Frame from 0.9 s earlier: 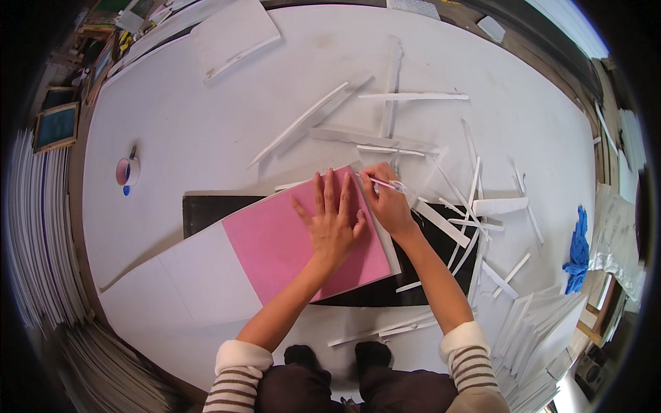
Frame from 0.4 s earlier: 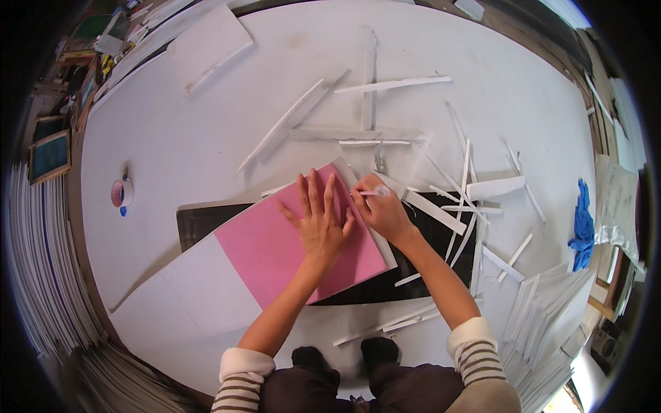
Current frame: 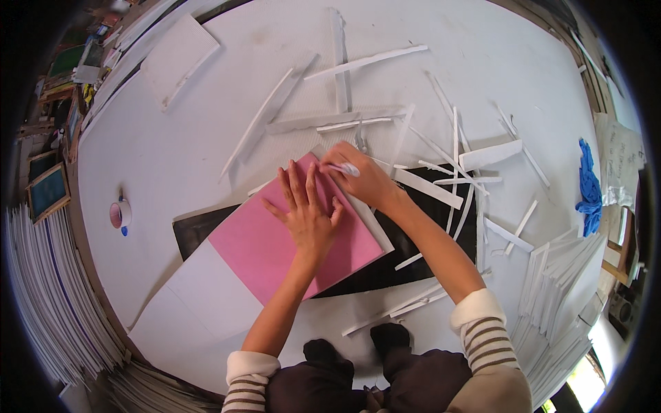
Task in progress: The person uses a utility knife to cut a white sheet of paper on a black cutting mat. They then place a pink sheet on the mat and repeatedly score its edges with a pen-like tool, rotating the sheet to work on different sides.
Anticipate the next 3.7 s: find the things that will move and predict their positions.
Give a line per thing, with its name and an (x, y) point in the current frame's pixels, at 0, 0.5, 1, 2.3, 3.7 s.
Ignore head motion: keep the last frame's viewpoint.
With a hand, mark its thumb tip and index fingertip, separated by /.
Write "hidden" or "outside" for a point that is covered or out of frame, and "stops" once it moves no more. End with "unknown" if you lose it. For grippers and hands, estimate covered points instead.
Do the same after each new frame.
pen-like craft knife: (342, 168) (333, 157) (360, 191) (400, 249) (400, 240)
left hand: (336, 201)/(312, 163) (331, 201)/(310, 164) (332, 201)/(311, 165) (356, 243)/(326, 186) unknown
right hand: (325, 171)/(329, 165) (324, 171)/(329, 165) (351, 213)/(357, 205) (377, 240)/(377, 235) (383, 244)/(388, 243)

